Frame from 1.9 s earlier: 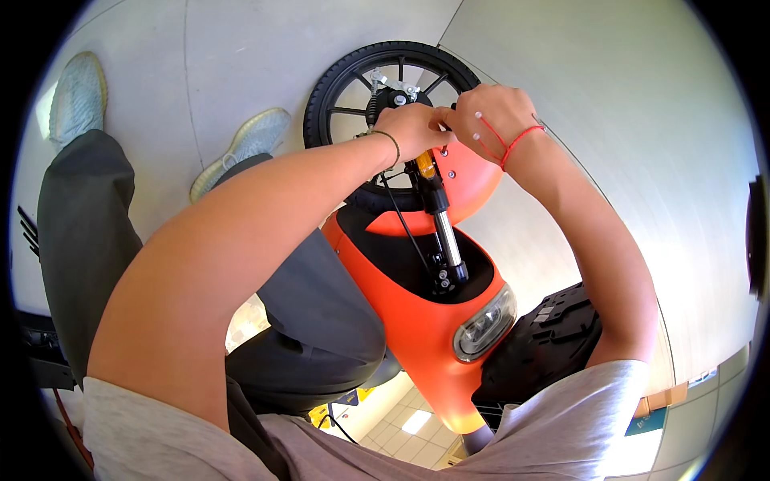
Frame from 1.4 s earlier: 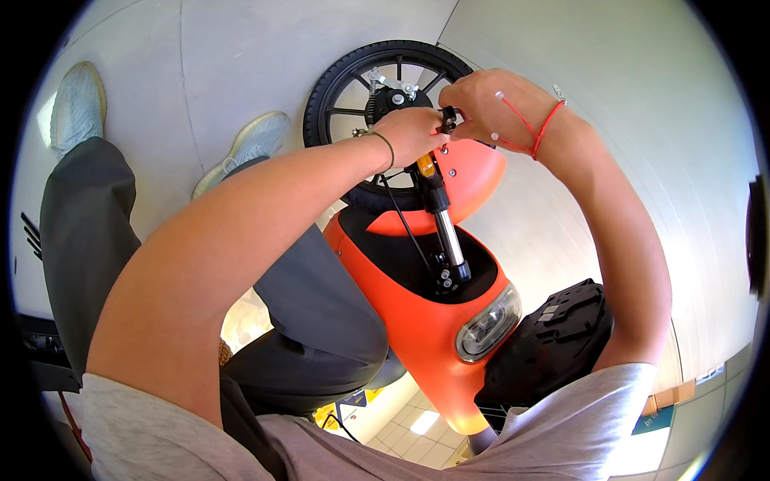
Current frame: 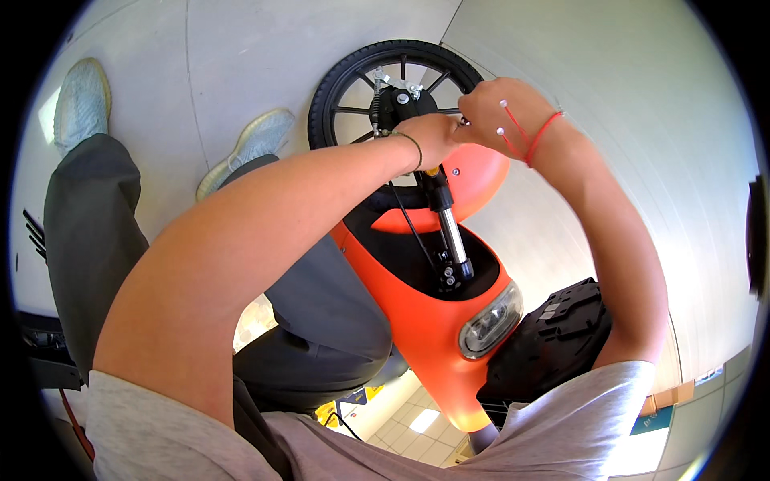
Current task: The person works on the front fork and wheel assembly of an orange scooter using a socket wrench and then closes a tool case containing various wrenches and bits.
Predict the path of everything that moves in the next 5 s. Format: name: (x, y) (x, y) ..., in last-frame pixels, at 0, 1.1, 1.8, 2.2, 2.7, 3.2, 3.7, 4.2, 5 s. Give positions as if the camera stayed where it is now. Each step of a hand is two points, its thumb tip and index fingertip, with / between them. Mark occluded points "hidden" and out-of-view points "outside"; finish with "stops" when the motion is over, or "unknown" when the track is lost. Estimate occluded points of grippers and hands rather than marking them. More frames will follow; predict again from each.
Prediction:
left hand: (466, 147)/(451, 143) (467, 138)/(451, 142) (470, 142)/(459, 142) (469, 136)/(467, 132) (466, 131)/(453, 137) (470, 133)/(455, 143) (470, 131)/(442, 142) (466, 140)/(456, 141) (469, 138)/(451, 142)
right hand: (467, 129)/(486, 122) (466, 125)/(473, 118) (461, 114)/(478, 117) (476, 118)/(486, 108) (468, 118)/(482, 111) (460, 116)/(467, 118) (464, 128)/(460, 107) (470, 116)/(478, 136) (459, 123)/(469, 111)

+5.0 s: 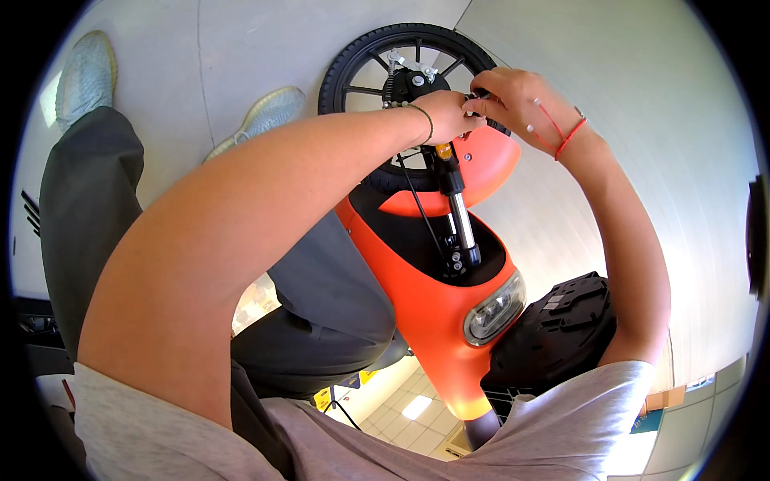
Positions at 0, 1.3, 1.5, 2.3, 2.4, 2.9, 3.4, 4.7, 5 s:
black L-shaped socket wrench: (476, 101) (470, 104) (473, 106) (479, 113) (482, 117) (474, 119) (472, 96) (485, 126) (482, 126)
left hand: (483, 124)/(464, 128) (468, 126)/(459, 118) (470, 123)/(459, 117) (473, 128)/(461, 127) (474, 130)/(462, 129) (479, 130)/(468, 129) (473, 121)/(461, 126) (484, 145)/(469, 145) (482, 145)/(467, 147)
right hand: (475, 108)/(485, 97) (481, 112)/(481, 101) (487, 116)/(481, 103) (498, 125)/(486, 108) (496, 130)/(490, 112) (479, 104)/(497, 107) (472, 99)/(472, 91) (497, 125)/(491, 111) (492, 125)/(490, 120)

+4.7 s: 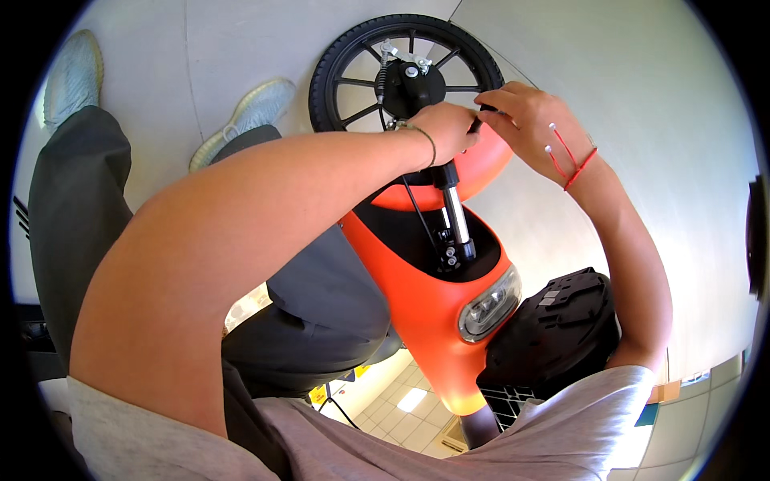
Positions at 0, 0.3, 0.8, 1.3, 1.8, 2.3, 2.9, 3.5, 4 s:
black L-shaped socket wrench: (480, 118) (477, 118) (476, 120) (480, 127) (475, 132) (481, 140) (465, 124) outside (154, 95)
left hand: (478, 138)/(463, 137) (477, 138)/(461, 139) (473, 141)/(463, 141) (473, 146)/(463, 144) (475, 150)/(464, 146) (470, 147)/(459, 146) (461, 148)/(448, 145) (394, 1)/(389, 3) unknown
right hand: (493, 117)/(486, 103) (487, 117)/(485, 112) (489, 117)/(486, 112) (491, 130)/(502, 131) (487, 134)/(493, 125) (476, 128)/(478, 137) (467, 146)/(475, 119) outside (138, 102)/(143, 122)

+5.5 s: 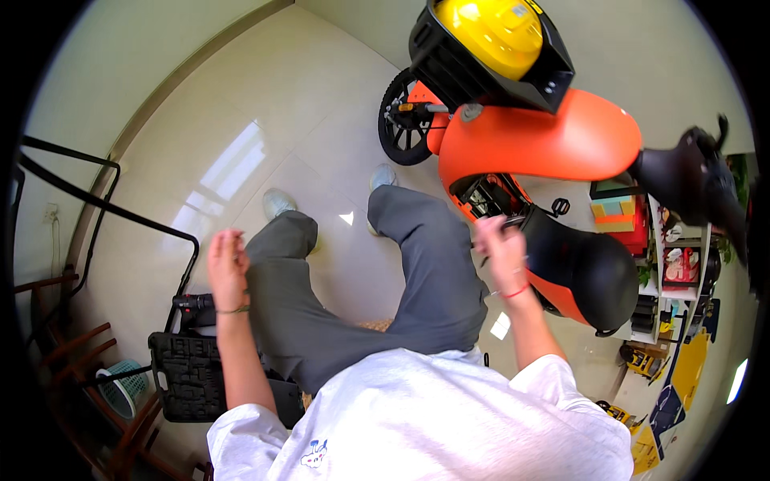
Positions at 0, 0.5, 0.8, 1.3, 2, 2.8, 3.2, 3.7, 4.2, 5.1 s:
black L-shaped socket wrench: (505, 225) (700, 291) (697, 234) (598, 403) (634, 323) (539, 326) (474, 221) (339, 155) (335, 145) (443, 67)
orange scooter: (517, 154) (517, 154) (517, 154) (516, 156) (507, 160) (523, 177) stops
left hand: (230, 232)/(240, 232) (294, 260)/(289, 261) (300, 264)/(293, 267) (296, 264)/(288, 267) (308, 254)/(298, 256) (336, 191)/(338, 200) (363, 143)/(372, 150) (311, 141)/(321, 140) (349, 94)/(359, 95) (405, 95)/(408, 99)
right hand: (488, 221)/(485, 238) (744, 278)/(730, 211) unknown

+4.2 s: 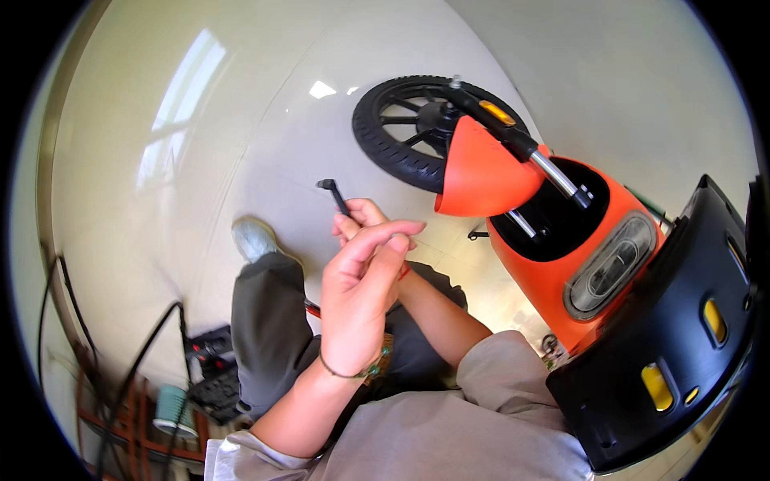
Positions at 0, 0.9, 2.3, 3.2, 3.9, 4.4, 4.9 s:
black L-shaped socket wrench: (340, 203) (581, 121) (563, 128) (554, 127) (526, 113) (517, 112) (519, 112)
small silver screw: hidden hidden (486, 133) (495, 148) (492, 151) (497, 144) (498, 146)
left hand: (394, 243)/(415, 229) (479, 119)/(480, 121) (488, 140)/(489, 133) (491, 152)/(494, 140) (491, 152)/(488, 146) (482, 141)/(483, 144) (483, 148)/(483, 145)
right hand: (342, 217)/(341, 205) (572, 130)/(571, 119) (555, 133)/(558, 121) (543, 133)/(548, 121) (520, 123)/(524, 112) stops

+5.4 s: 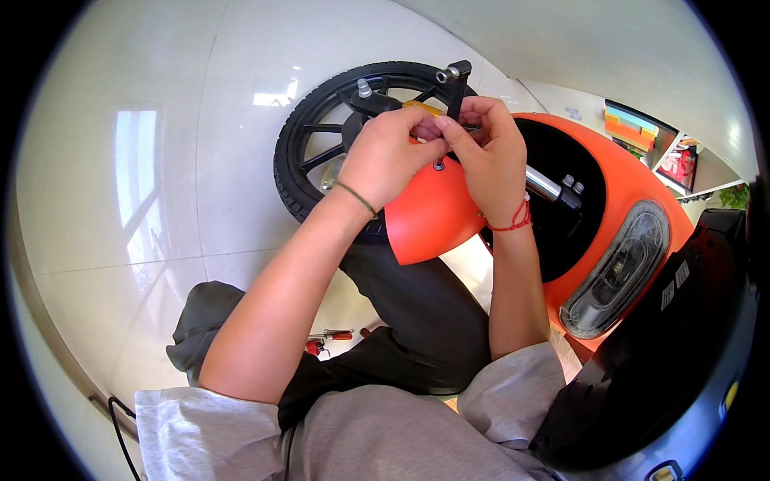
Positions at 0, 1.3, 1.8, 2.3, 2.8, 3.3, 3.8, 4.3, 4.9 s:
black L-shaped socket wrench: (455, 102) (456, 105) (460, 107) (461, 111) (458, 104) (446, 113) (446, 107) (447, 114) (494, 95)
left hand: (445, 146)/(435, 137) (449, 145)/(439, 135) (451, 148)/(446, 137) (451, 150)/(446, 140) (453, 148)/(442, 140) (440, 152)/(434, 142) (456, 138)/(432, 138) (372, 119)/(392, 119) (384, 130)/(390, 125)
right hand: (447, 122)/(458, 102) (442, 122)/(448, 93) (446, 120)/(453, 95) (445, 125)/(459, 93) (442, 117)/(460, 89) (466, 83)/(447, 54) (444, 87)/(462, 71) (453, 89)/(459, 76) (527, 83)/(532, 61)

